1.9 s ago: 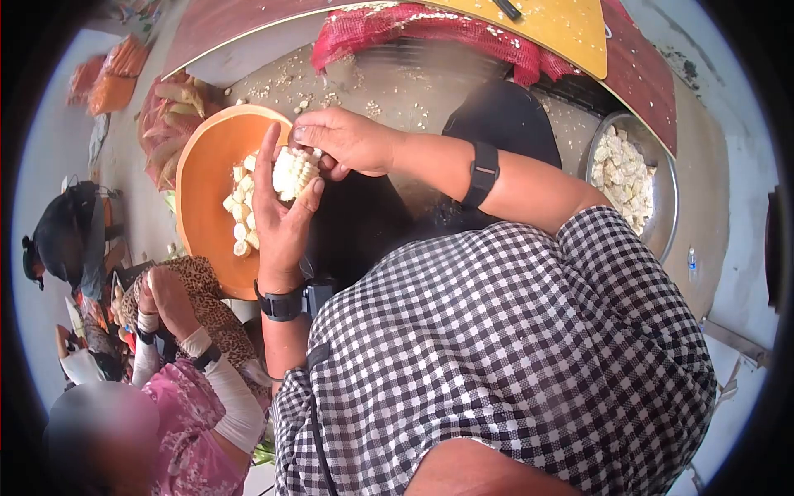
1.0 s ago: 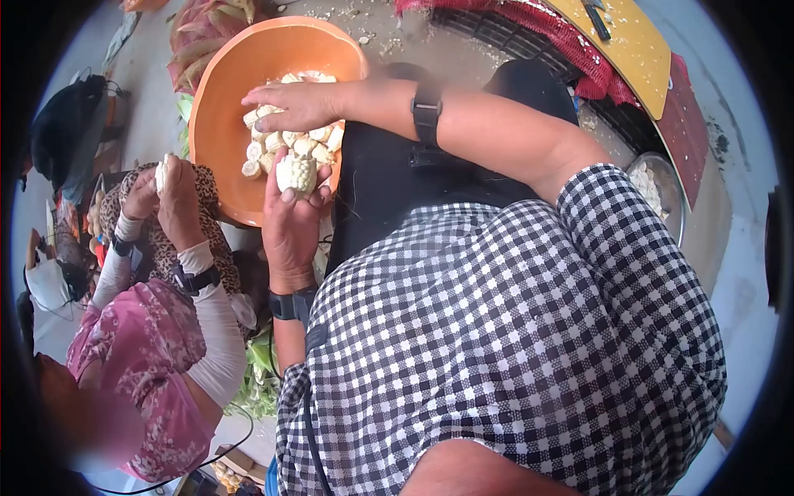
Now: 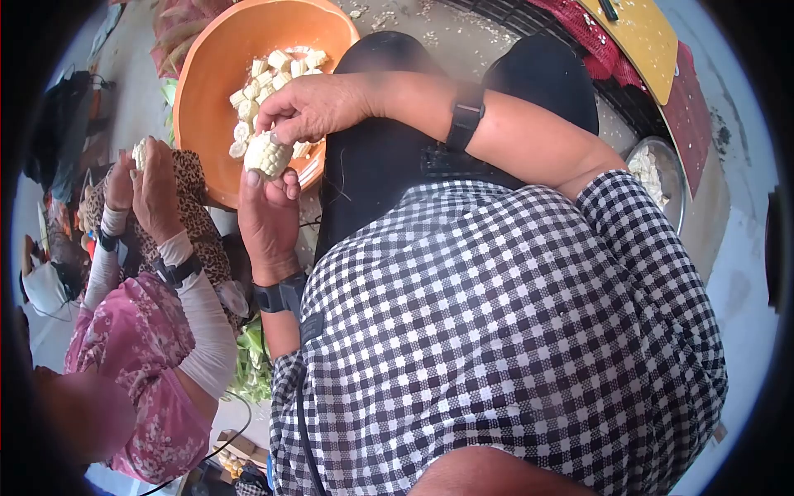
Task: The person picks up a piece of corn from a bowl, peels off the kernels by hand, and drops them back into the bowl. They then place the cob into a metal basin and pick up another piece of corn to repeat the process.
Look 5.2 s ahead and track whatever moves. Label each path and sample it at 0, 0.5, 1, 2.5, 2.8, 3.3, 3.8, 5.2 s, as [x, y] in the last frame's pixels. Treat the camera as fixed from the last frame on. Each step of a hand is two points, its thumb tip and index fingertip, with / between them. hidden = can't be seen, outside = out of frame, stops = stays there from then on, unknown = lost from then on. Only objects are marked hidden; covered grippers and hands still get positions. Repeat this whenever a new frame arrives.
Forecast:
pale corn cob piece: [268, 155] [272, 150] [278, 146] [279, 155] [281, 146] [289, 141] [287, 147] [275, 144]
left hand: [248, 172]/[264, 148] [254, 166]/[267, 141] [256, 163]/[273, 143] [253, 162]/[282, 130] [255, 158]/[279, 129] [266, 152]/[285, 130] [265, 159]/[283, 127] [261, 164]/[276, 132]
right hand: [277, 140]/[266, 137] [285, 138]/[268, 134] [295, 129]/[279, 134] [303, 133]/[292, 135] [294, 138]/[288, 136] [302, 133]/[289, 129] [294, 124]/[283, 135] [276, 132]/[277, 124]

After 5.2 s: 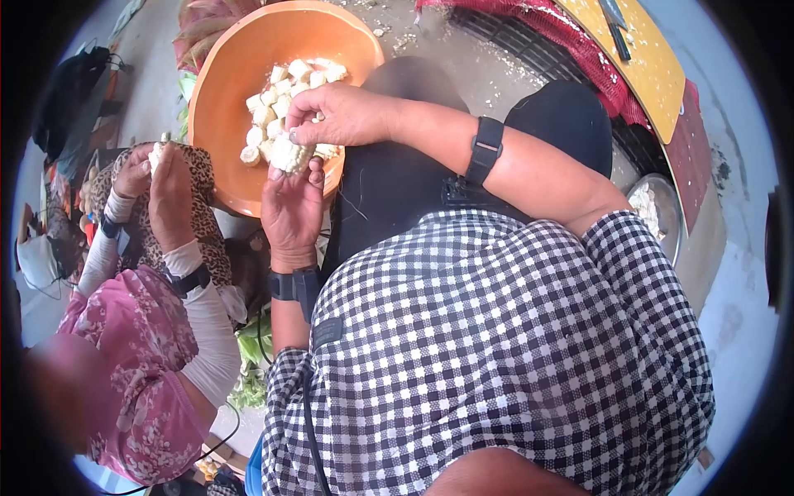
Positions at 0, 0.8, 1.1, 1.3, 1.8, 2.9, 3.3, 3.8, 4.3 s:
pale corn cob piece: [290, 154] [295, 151] [297, 152] [295, 152] [298, 151] [303, 153] [307, 151] stops
left hand: [275, 172]/[291, 141] [281, 161]/[289, 128] [281, 159]/[288, 129] [277, 166]/[292, 137] [284, 159]/[300, 136] [286, 160]/[304, 145] [288, 155]/[304, 137] [290, 153]/[305, 133] [296, 155]/[304, 128]
right hand: [294, 142]/[294, 133] [301, 134]/[302, 134] [299, 136]/[302, 134] [300, 136]/[301, 135] [309, 151]/[304, 133] [314, 152]/[303, 136] [314, 147]/[302, 136] [309, 142]/[303, 139] [315, 145]/[306, 143]

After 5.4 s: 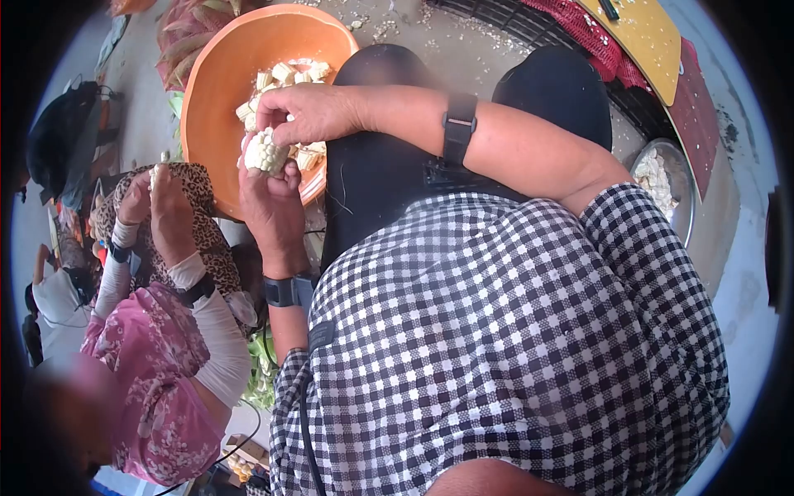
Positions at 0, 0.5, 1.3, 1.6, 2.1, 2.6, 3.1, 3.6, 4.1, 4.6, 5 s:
pale corn cob piece: [266, 153] [263, 153] [265, 159] [266, 155] [269, 156] [278, 153] [271, 148] [275, 148] [280, 152] [277, 149] [284, 151]
left hand: [252, 166]/[257, 134] [250, 166]/[262, 142] [251, 170]/[265, 143] [251, 167]/[256, 136] [259, 166]/[254, 137] [290, 157]/[266, 134] [286, 157]/[261, 132] [287, 154]/[264, 131] [294, 155]/[271, 132] [290, 151]/[269, 130] [298, 155]/[271, 132]
right hand: [279, 140]/[265, 130] [279, 148]/[272, 135] [278, 152]/[274, 142] [274, 142]/[269, 132] [260, 135]/[268, 140] [269, 138]/[275, 146] [268, 126]/[268, 137] [272, 129]/[273, 140] [278, 143]/[281, 147] stops

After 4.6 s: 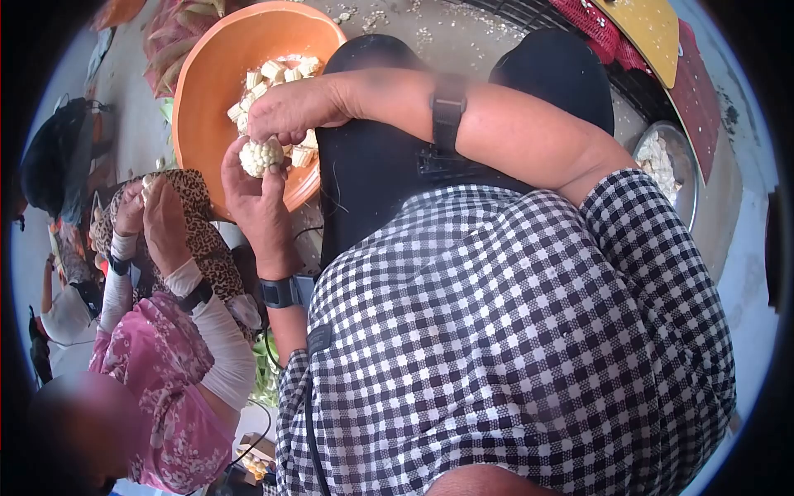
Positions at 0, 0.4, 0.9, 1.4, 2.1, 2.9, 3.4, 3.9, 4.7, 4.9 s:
pale corn cob piece: [261, 156] [269, 157] [265, 154] [263, 159] [267, 160] [276, 157] [259, 166] stops
left hand: [273, 157]/[251, 137] [284, 160]/[254, 138] [281, 165]/[252, 131] [278, 164]/[250, 130] [278, 171]/[254, 137] [289, 171]/[264, 132] [249, 182]/[243, 146] [246, 181]/[252, 149] [246, 186]/[246, 151] [252, 183]/[248, 149]
right hand: [255, 142]/[264, 150] [260, 144]/[264, 151] [256, 136]/[261, 145] [261, 148]/[267, 149] [270, 147]/[266, 153] [275, 144]/[275, 149] [259, 139]/[254, 147] [255, 140]/[259, 147] [256, 163]/[245, 155] [262, 165]/[253, 153]

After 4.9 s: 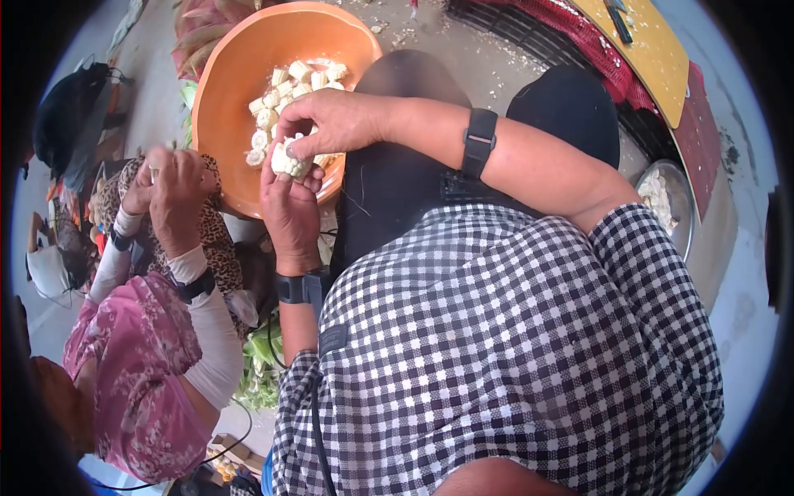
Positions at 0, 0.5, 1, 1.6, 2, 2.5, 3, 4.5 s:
left hand: [283, 170]/[280, 137] [292, 166]/[287, 135] [284, 161]/[287, 134] [279, 168]/[274, 137] [277, 166]/[285, 144] [272, 177]/[282, 150] [277, 167]/[273, 130] [287, 155]/[295, 126]
right hand: [295, 154]/[286, 142] [308, 154]/[292, 139] [307, 132]/[288, 135] [295, 141]/[296, 135] [302, 145]/[312, 136] [452, 11]/[443, 5] [339, 128]/[326, 110] [305, 148]/[311, 139]

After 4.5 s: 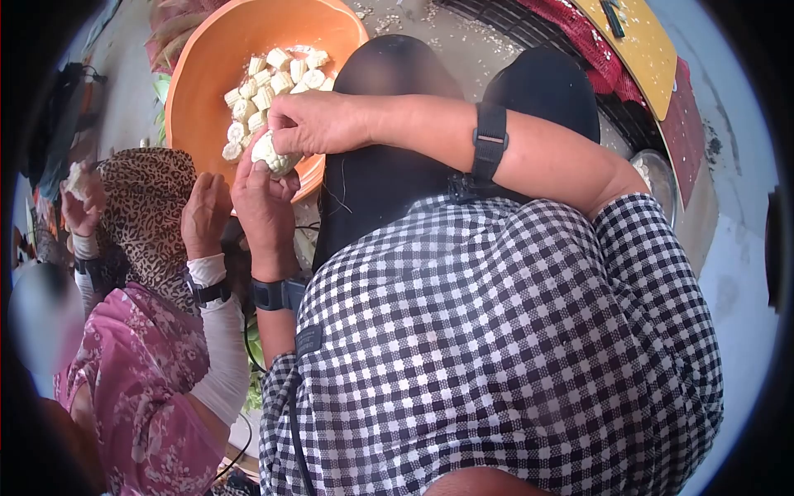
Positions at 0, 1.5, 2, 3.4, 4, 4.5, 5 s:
thin small pick: hidden hidden [288, 145] hidden [303, 152] hidden hidden
left hand: [258, 160]/[266, 127] [266, 164]/[269, 133] [244, 163]/[259, 136] [234, 157]/[263, 128] [237, 144]/[274, 123] [248, 141]/[275, 128] [238, 146]/[271, 123]
right hand: [276, 152]/[283, 140] [283, 156]/[277, 138] [271, 146]/[266, 147] [280, 164]/[303, 169] [278, 143]/[299, 159] [287, 150]/[286, 158] [283, 149]/[286, 163]

